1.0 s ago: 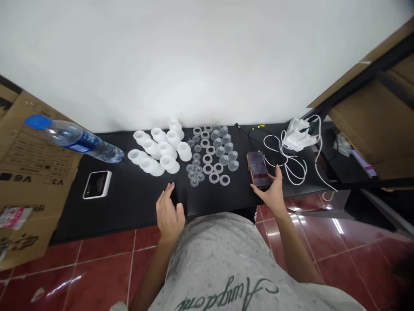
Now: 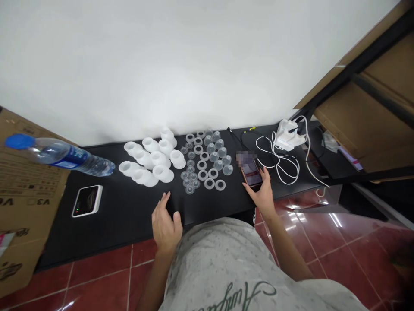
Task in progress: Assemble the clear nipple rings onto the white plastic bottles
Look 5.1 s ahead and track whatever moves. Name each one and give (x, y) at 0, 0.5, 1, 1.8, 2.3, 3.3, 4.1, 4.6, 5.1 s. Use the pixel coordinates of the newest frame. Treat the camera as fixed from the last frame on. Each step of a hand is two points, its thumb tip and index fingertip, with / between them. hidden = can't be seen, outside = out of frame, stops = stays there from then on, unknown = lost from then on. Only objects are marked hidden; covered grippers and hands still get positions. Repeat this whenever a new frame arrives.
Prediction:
clear screw ring: (220, 185) (220, 185) (220, 185) (220, 185) (220, 185) (220, 185) (211, 195) stops
clear silicone nipple: (190, 189) (190, 189) (190, 189) (190, 189) (190, 189) (190, 189) (190, 191) (190, 193) (207, 197)
left hand: (175, 210)/(169, 194) (180, 206)/(174, 190) (184, 204)/(177, 187) (150, 213)/(166, 186) (151, 205)/(164, 186) (189, 205)/(188, 197) (192, 197)/(192, 191) (191, 196)/(193, 190) (206, 203)/(207, 196)
right hand: (245, 183)/(264, 167) (247, 185)/(265, 170) (227, 199)/(231, 181) (244, 180)/(229, 173) (245, 180)/(231, 174) (230, 186)/(226, 180) (210, 200)/(209, 190) (211, 201)/(211, 188) (212, 204)/(210, 191)

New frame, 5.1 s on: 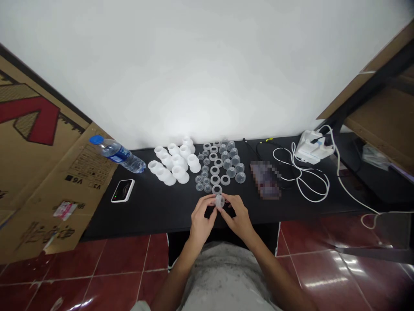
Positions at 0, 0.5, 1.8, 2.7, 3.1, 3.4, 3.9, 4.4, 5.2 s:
clear screw ring: (220, 201) (219, 204) (222, 205) (220, 204) (221, 206) (214, 204) (208, 200) (198, 195) (190, 199)
clear silicone nipple: (217, 201) (218, 204) (222, 205) (220, 204) (220, 206) (214, 203) (207, 199) (197, 195) (189, 199)
left hand: (215, 206)/(217, 200) (219, 208)/(220, 198) (222, 209)/(224, 199) (220, 210)/(220, 197) (222, 211)/(223, 198) (213, 206)/(214, 200) (207, 203)/(206, 199) (197, 200)/(195, 193) (185, 204)/(188, 196)
right hand: (220, 209)/(219, 194) (222, 206)/(218, 198) (230, 203)/(226, 204) (225, 203)/(225, 205) (227, 203)/(225, 204) (229, 196)/(228, 196) (228, 194)/(228, 193) (222, 188)/(222, 183) (201, 162)/(206, 153)

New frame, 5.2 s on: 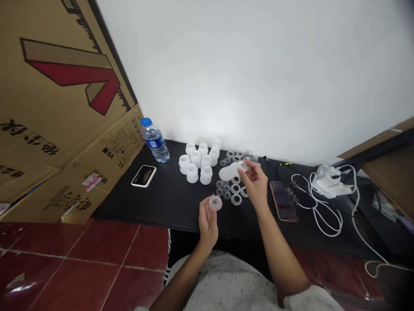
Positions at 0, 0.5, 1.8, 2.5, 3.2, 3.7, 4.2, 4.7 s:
clear screw ring: (215, 203) (224, 205) (245, 214) (241, 213) (246, 214) (246, 215) (246, 214) (250, 209)
clear silicone nipple: (215, 202) (224, 204) (248, 213) (246, 211) (249, 212) (250, 213) (250, 212) (255, 207)
white plastic baby bottle: (232, 171) (229, 215) (231, 221) (227, 219) (231, 219) (231, 219) (231, 219) (235, 215)
left hand: (212, 207)/(211, 199) (223, 211)/(221, 202) (237, 219)/(233, 214) (226, 206)/(226, 209) (240, 226)/(239, 212) (239, 227)/(240, 212) (240, 227)/(240, 211) (237, 221)/(235, 208)
right hand: (240, 169)/(242, 162) (236, 211)/(235, 204) (249, 211)/(243, 209) (247, 214)/(239, 207) (250, 213)/(245, 210) (252, 212)/(246, 209) (250, 213)/(246, 210) (259, 206)/(255, 208)

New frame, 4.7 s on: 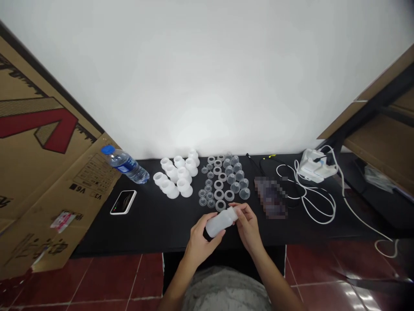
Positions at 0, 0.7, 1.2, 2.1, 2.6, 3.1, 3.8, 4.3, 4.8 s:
clear screw ring: (232, 214) (231, 212) (232, 214) (229, 214) (229, 213) (209, 201) (224, 211) (216, 210) (214, 204)
clear silicone nipple: (236, 211) (237, 207) (237, 210) (234, 210) (233, 208) (212, 196) (229, 206) (222, 208) (220, 205)
white plastic baby bottle: (219, 223) (218, 222) (220, 223) (219, 224) (219, 223) (200, 216) (211, 221) (201, 214) (199, 206)
left hand: (220, 230)/(217, 216) (220, 229)/(216, 216) (220, 229)/(219, 218) (221, 229)/(220, 218) (220, 229)/(218, 218) (197, 223)/(194, 214) (210, 225)/(206, 215) (199, 217)/(192, 206) (194, 206)/(189, 200)
right hand: (238, 209)/(237, 211) (233, 214)/(235, 201) (232, 215)/(235, 206) (231, 215)/(234, 207) (233, 213)/(232, 202) (240, 202)/(238, 197) (241, 198)/(245, 195) (244, 199)/(245, 194) (246, 198)/(246, 196)

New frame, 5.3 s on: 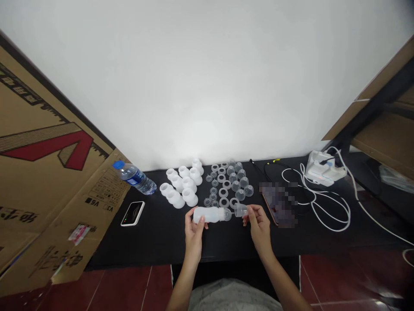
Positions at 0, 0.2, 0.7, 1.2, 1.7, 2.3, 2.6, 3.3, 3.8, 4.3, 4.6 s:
clear silicone nipple: (228, 214) (228, 214) (229, 213) (230, 214) (230, 215) (228, 215) (228, 215) (229, 217) (227, 223) stops
clear dome cap: (241, 211) (237, 210) (233, 213) (231, 213) (231, 215) (229, 215) (229, 215) (229, 217) (227, 223) stops
left hand: (202, 216)/(197, 209) (203, 216)/(197, 209) (204, 216)/(199, 209) (204, 216)/(199, 209) (204, 216)/(199, 209) (204, 216)/(197, 209) (202, 215)/(198, 208) (194, 215)/(196, 206) (207, 219)/(196, 206) (217, 223)/(198, 207) (222, 228)/(199, 209)
right hand: (248, 207)/(247, 209) (246, 208)/(244, 208) (237, 213)/(238, 210) (237, 214)/(237, 211) (237, 214)/(236, 213) (235, 218)/(234, 213) (234, 220)/(233, 214) (230, 222)/(232, 214) (227, 227)/(228, 221) stops

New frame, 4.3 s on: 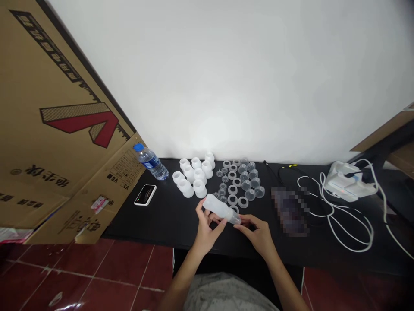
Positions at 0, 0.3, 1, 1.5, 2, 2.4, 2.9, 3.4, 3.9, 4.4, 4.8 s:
clear screw ring: (230, 215) (232, 217) (233, 217) (234, 211) (243, 212) (246, 215) (244, 224) (215, 221) (171, 203) (166, 200) (166, 200)
clear silicone nipple: (235, 219) (236, 220) (238, 220) (239, 211) (247, 210) (250, 214) (250, 223) (216, 219) (169, 201) (164, 198) (164, 198)
white plastic baby bottle: (217, 206) (218, 208) (220, 210) (220, 208) (232, 217) (235, 220) (230, 228) (212, 225) (176, 206) (171, 204) (171, 204)
clear dome cap: (235, 219) (236, 220) (238, 220) (240, 211) (247, 210) (250, 214) (250, 223) (216, 219) (169, 201) (164, 198) (164, 198)
clear screw ring: (234, 210) (234, 210) (234, 210) (234, 210) (234, 210) (234, 210) (234, 210) (234, 210) (234, 210) (239, 215) (235, 222)
left hand: (225, 219)/(207, 200) (230, 225)/(208, 202) (232, 226)/(210, 203) (213, 215)/(207, 210) (230, 228)/(225, 209) (233, 233)/(228, 212) (221, 234)/(225, 220) (214, 231)/(209, 221) (183, 213)/(174, 210) (190, 224)/(185, 221) (229, 234)/(235, 225)
right hand: (235, 225)/(236, 218) (235, 225)/(236, 219) (235, 225)/(235, 221) (241, 218)/(241, 211) (255, 209)/(251, 201) (258, 210)/(253, 204) (251, 219)/(247, 210) (252, 214)/(242, 215) (244, 218)/(238, 218) (237, 221)/(231, 217) (239, 218)/(234, 217)

